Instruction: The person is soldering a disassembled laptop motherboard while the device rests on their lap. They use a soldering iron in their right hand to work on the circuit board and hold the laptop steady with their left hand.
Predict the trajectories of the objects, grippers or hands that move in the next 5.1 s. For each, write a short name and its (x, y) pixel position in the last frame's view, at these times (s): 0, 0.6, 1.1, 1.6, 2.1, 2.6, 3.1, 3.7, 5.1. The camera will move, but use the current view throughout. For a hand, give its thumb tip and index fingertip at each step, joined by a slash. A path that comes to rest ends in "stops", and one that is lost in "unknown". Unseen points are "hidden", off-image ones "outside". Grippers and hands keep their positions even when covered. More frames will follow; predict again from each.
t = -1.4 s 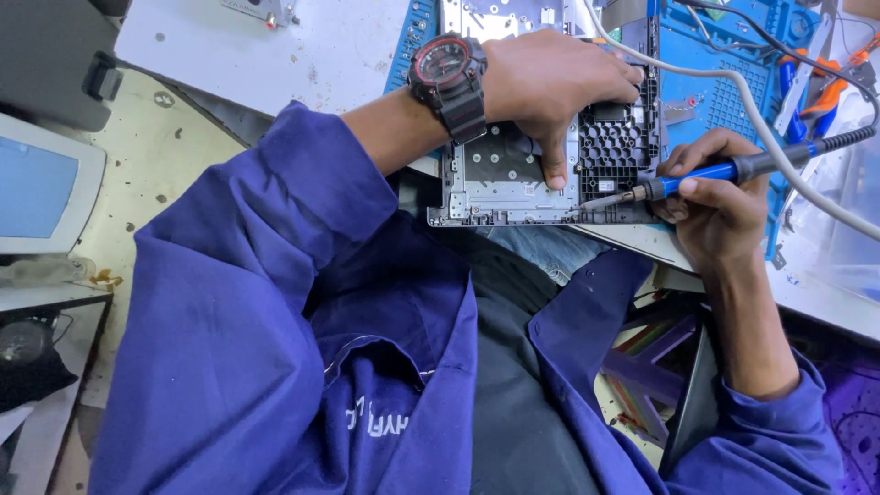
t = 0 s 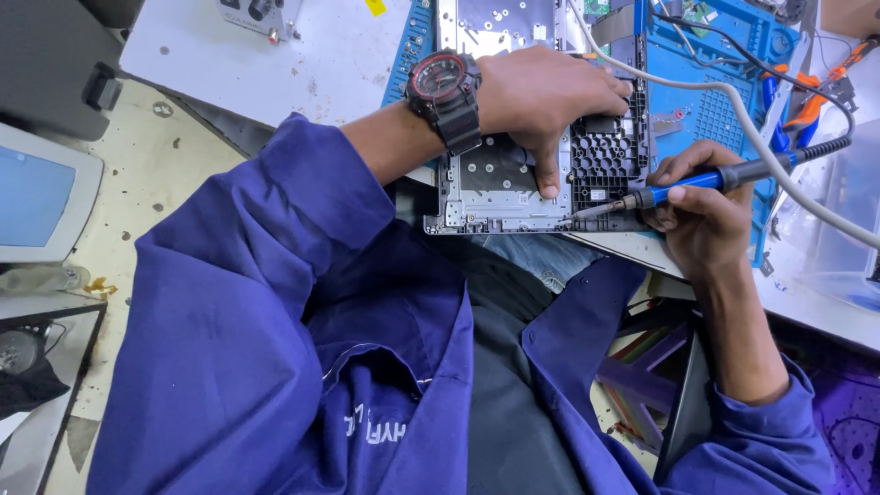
blue-handled soldering iron: (704, 182) (700, 184) (701, 184) (737, 175) (744, 183) (724, 187) (715, 197) (708, 205) (777, 181)
left hand: (550, 201)/(623, 111) (549, 201)/(622, 113) (551, 202)/(622, 111) (552, 205)/(593, 125) (541, 229)/(527, 195) (483, 236)/(551, 188) (482, 236)/(552, 188) (489, 234)/(552, 189) (502, 221)/(568, 217)
right hand: (668, 194)/(672, 184) (664, 195)/(668, 188) (667, 193)/(668, 187) (708, 182)/(705, 177) (707, 189)/(703, 184) (688, 187)/(686, 183) (664, 208)/(671, 200) (654, 215)/(661, 208) (735, 181)/(734, 180)

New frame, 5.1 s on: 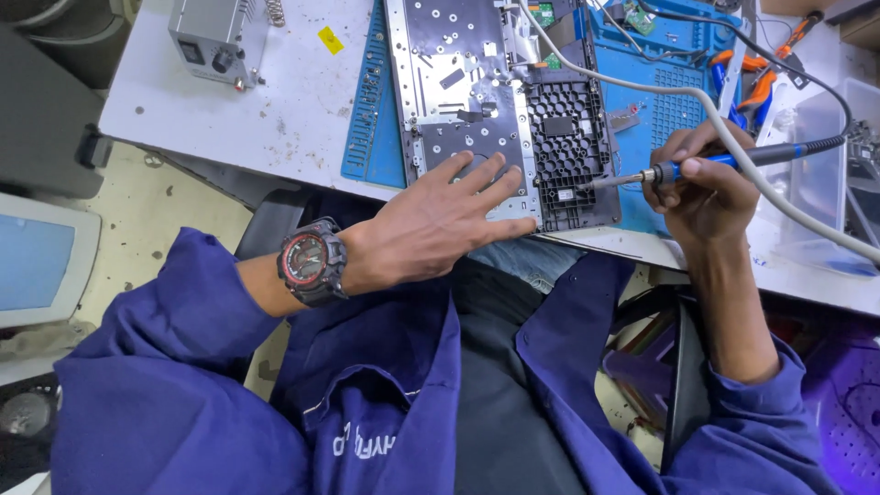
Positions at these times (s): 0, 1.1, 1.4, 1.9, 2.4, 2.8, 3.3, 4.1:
blue-handled soldering iron: (718, 162) (719, 160) (719, 156) (717, 157) (718, 157) (697, 157) (672, 165) (659, 181)
laptop keyboard chassis with metal plate: (495, 99) (505, 95) (508, 93) (516, 114) (517, 135) (512, 139) (507, 141) (503, 143)
left hand: (472, 229)/(534, 219) (491, 222)/(509, 219) (506, 226)/(515, 226) (518, 273)/(528, 257) (490, 249)/(511, 238) (465, 229)/(503, 231) (473, 233)/(501, 234) (481, 221)/(504, 227)
right hand: (680, 167)/(680, 165) (675, 159)/(677, 165) (676, 155)/(675, 160) (676, 152)/(677, 159) (678, 149)/(678, 155) (672, 146)/(674, 155) (657, 169)/(636, 170) (619, 192)/(615, 184)

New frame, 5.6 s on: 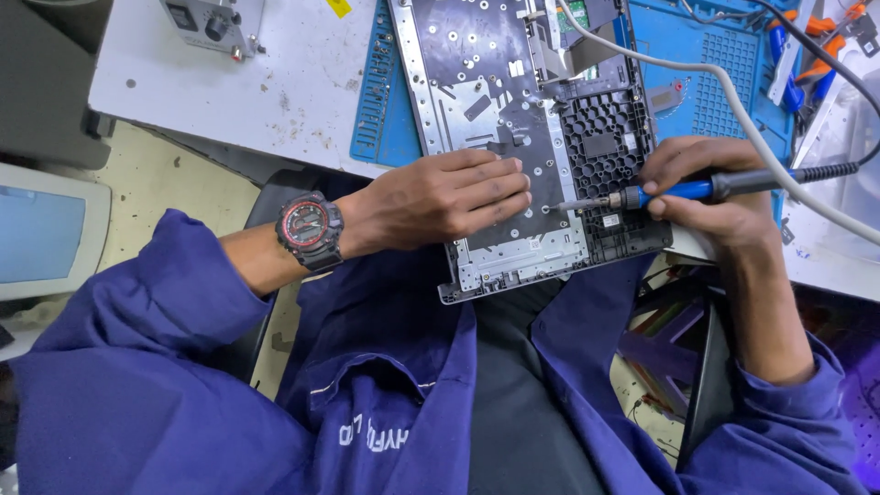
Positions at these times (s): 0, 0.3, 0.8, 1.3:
blue-handled soldering iron: (698, 190) (700, 200) (715, 164) (707, 157)
right hand: (647, 210)/(652, 192) (650, 216)/(655, 206) (695, 174)/(672, 165) (651, 169)/(665, 164)

